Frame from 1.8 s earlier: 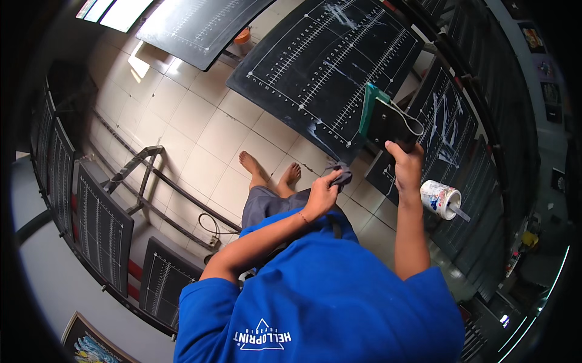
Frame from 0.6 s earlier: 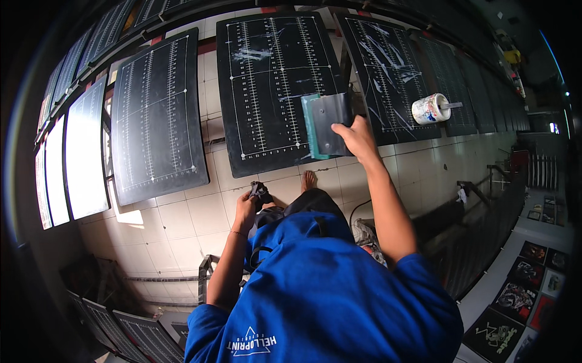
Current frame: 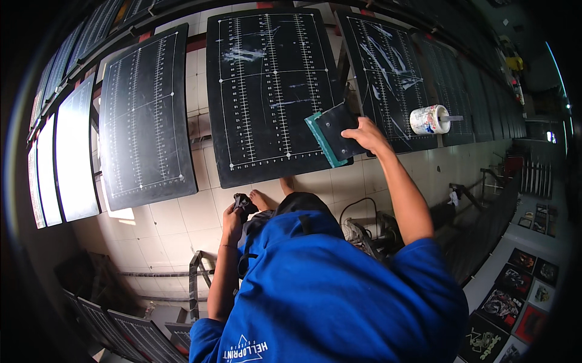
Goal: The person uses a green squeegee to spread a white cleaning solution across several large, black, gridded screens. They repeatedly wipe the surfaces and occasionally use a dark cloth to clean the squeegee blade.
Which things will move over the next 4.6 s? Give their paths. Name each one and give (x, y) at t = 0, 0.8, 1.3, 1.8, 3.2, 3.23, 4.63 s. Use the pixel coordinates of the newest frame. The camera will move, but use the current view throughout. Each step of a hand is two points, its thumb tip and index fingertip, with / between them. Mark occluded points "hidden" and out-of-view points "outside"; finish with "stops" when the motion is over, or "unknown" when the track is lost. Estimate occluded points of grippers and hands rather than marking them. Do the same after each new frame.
green-bladed squeegee with black handle: (335, 134) (334, 138) (300, 31) (289, 26) (289, 28) (264, 36) (229, 77)
dark cloth: (244, 204) (247, 208) (250, 219) (252, 217) (240, 212) (238, 209) (224, 224)
left hand: (242, 207)/(247, 202) (245, 209)/(250, 204) (248, 221)/(251, 214) (251, 221)/(251, 213) (238, 220)/(235, 206) (236, 218)/(233, 204) (222, 231)/(218, 218)
right hand: (345, 135)/(351, 128) (343, 134)/(337, 118) (305, 34)/(300, 22) (291, 24)/(291, 14) (290, 24)/(293, 29) (275, 30)/(280, 31) (236, 71)/(234, 73)

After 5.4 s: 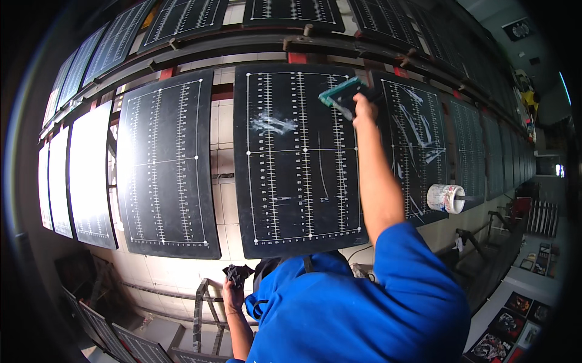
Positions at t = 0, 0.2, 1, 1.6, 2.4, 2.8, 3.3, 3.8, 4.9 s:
green-bladed squeegee with black handle: (346, 98) (347, 126) (331, 114) (340, 122) (356, 190) (316, 191) (328, 244) (300, 225) (291, 157)
dark cloth: (237, 274) (238, 268) (263, 269) (281, 261) (288, 252) (276, 264) (269, 270) (261, 277) (255, 285)
left hand: (235, 280)/(234, 267) (239, 275)/(237, 263) (259, 276)/(261, 263) (276, 266)/(279, 254) (282, 257)/(288, 246) (271, 270)/(277, 259) (265, 273)/(270, 263) (258, 283)/(259, 270) (253, 293)/(250, 280)
right hand: (359, 98)/(362, 99) (354, 121)/(357, 118) (351, 121)/(339, 113) (361, 135)/(353, 123) (369, 204)/(365, 191) (336, 198)/(328, 187) (343, 243)/(333, 236) (316, 227)/(304, 221) (307, 169)/(302, 163)

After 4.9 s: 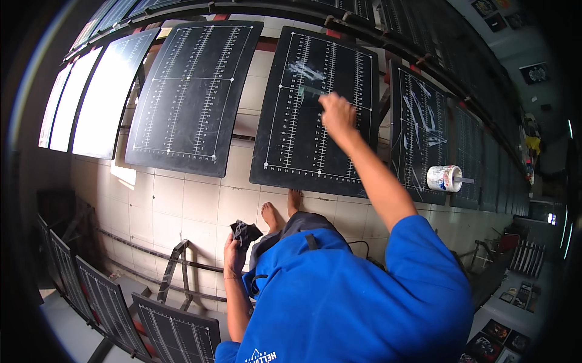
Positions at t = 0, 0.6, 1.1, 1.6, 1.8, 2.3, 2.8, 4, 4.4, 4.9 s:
green-bladed squeegee with black handle: (316, 97) (275, 164) (400, 172) (430, 210) (432, 234) (427, 252) (433, 246) (464, 219) (474, 211) (363, 183)
dark cloth: (245, 233) (247, 217) (272, 210) (363, 110) (369, 43) (381, 59) (368, 80) (311, 192) (364, 203) (360, 202)
left hand: (241, 241)/(241, 226) (241, 225)/(244, 210) (266, 214)/(270, 203) (359, 112)/(361, 108) (367, 50)/(367, 46) (380, 64)/(379, 62) (364, 90)/(364, 89) (314, 197)/(310, 188) (367, 214)/(362, 201) (357, 207)/(357, 199)
right hand: (327, 109)/(324, 105) (284, 173)/(277, 165) (400, 189)/(403, 186) (433, 224)/(434, 213) (434, 246)/(435, 239) (428, 263)/(429, 264) (435, 255)/(435, 254) (465, 226)/(464, 219) (474, 216)/(474, 205) (370, 169)/(361, 174)

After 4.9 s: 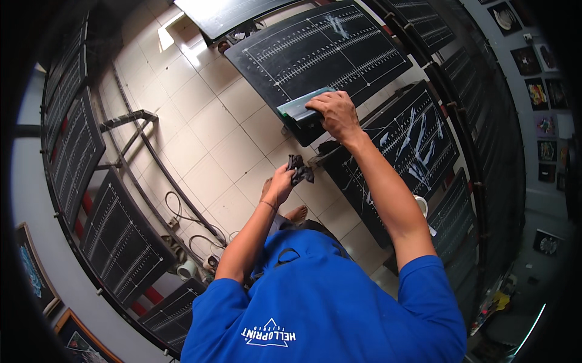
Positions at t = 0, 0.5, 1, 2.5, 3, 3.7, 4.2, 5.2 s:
green-bladed squeegee with black handle: (306, 114) (336, 145) (490, 241) (417, 279) (417, 279) (417, 279) (417, 279) (431, 239)
dark cloth: (299, 169) (305, 163) (285, 167) (300, 202) (302, 199) (327, 222) (325, 225) (278, 190)
white tub with stir stick: (419, 208) (419, 208) (419, 208) (419, 208) (413, 213) (464, 244) (458, 253) (458, 251)
left hand: (294, 170)/(299, 164) (305, 157)/(311, 149) (280, 166)/(288, 162) (294, 208)/(303, 198) (295, 204)/(303, 195) (323, 229)/(327, 221) (323, 232)/(325, 227) (274, 189)/(284, 184)
right hand: (323, 106)/(311, 104) (352, 152)/(340, 146) (481, 252)/(486, 248) (397, 250)/(411, 244) (379, 215)/(409, 200) (444, 238)/(455, 246) (435, 253)/(446, 256) (422, 251)/(424, 250)

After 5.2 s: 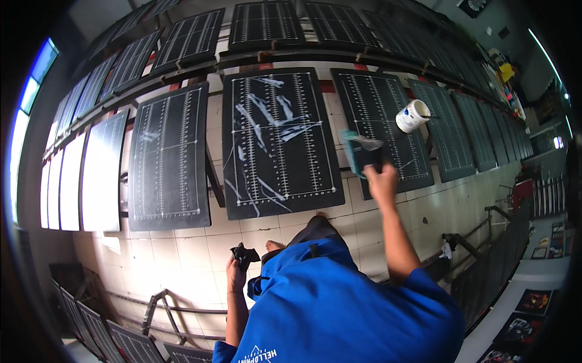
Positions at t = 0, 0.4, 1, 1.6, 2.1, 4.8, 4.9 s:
green-bladed squeegee with black handle: (363, 153) (267, 201) (261, 80) (284, 166) (287, 104) (237, 93) (236, 100)
dark cloth: (244, 255) (240, 248) (242, 262) (243, 244) (246, 254) (256, 251) (257, 249)
left hand: (240, 258)/(243, 248) (236, 254)/(238, 244) (238, 266)/(239, 257) (240, 249)/(242, 240) (243, 258)/(246, 249) (255, 262)/(256, 252) (254, 256)/(255, 247)
right hand: (369, 169)/(372, 164) (274, 207)/(267, 199) (273, 81)/(269, 78) (302, 162)/(291, 156) (301, 112)/(294, 105) (245, 85)/(241, 84) (246, 97)/(242, 95)

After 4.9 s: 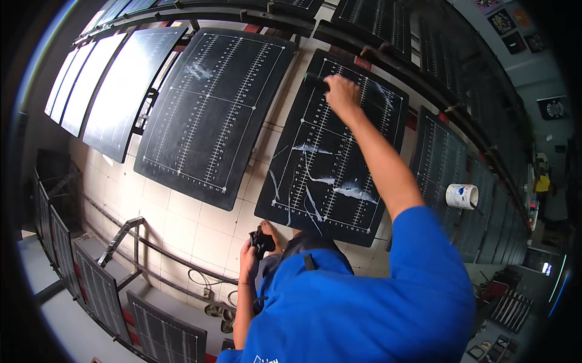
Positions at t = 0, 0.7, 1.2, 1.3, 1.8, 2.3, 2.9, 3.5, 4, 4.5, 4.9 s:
green-bladed squeegee with black handle: (319, 84) (351, 176) (342, 226) (344, 218) (383, 115) (381, 109) (374, 118) (386, 84) (372, 180) (330, 206) (364, 219)
dark cloth: (262, 241) (270, 230) (280, 238) (279, 237) (264, 243) (280, 234) (277, 238) (274, 242) (293, 234) (311, 239) (330, 243)
left hand: (256, 248)/(260, 238) (263, 232)/(270, 221) (272, 238)/(282, 231) (272, 239)/(282, 232) (255, 245)/(263, 235) (282, 232)/(285, 227) (279, 236)/(281, 232) (274, 247)/(279, 238) (285, 233)/(295, 226) (310, 238)/(321, 235) (324, 237)/(335, 235)
right hand: (331, 87)/(327, 82) (363, 185)/(360, 175) (345, 241)/(345, 227) (346, 236)/(348, 219) (391, 129)/(390, 117) (392, 120)/(388, 109) (385, 128)/(380, 120) (400, 92)/(396, 82) (381, 197)/(382, 182) (326, 224)/(336, 219) (363, 231)/(373, 228)

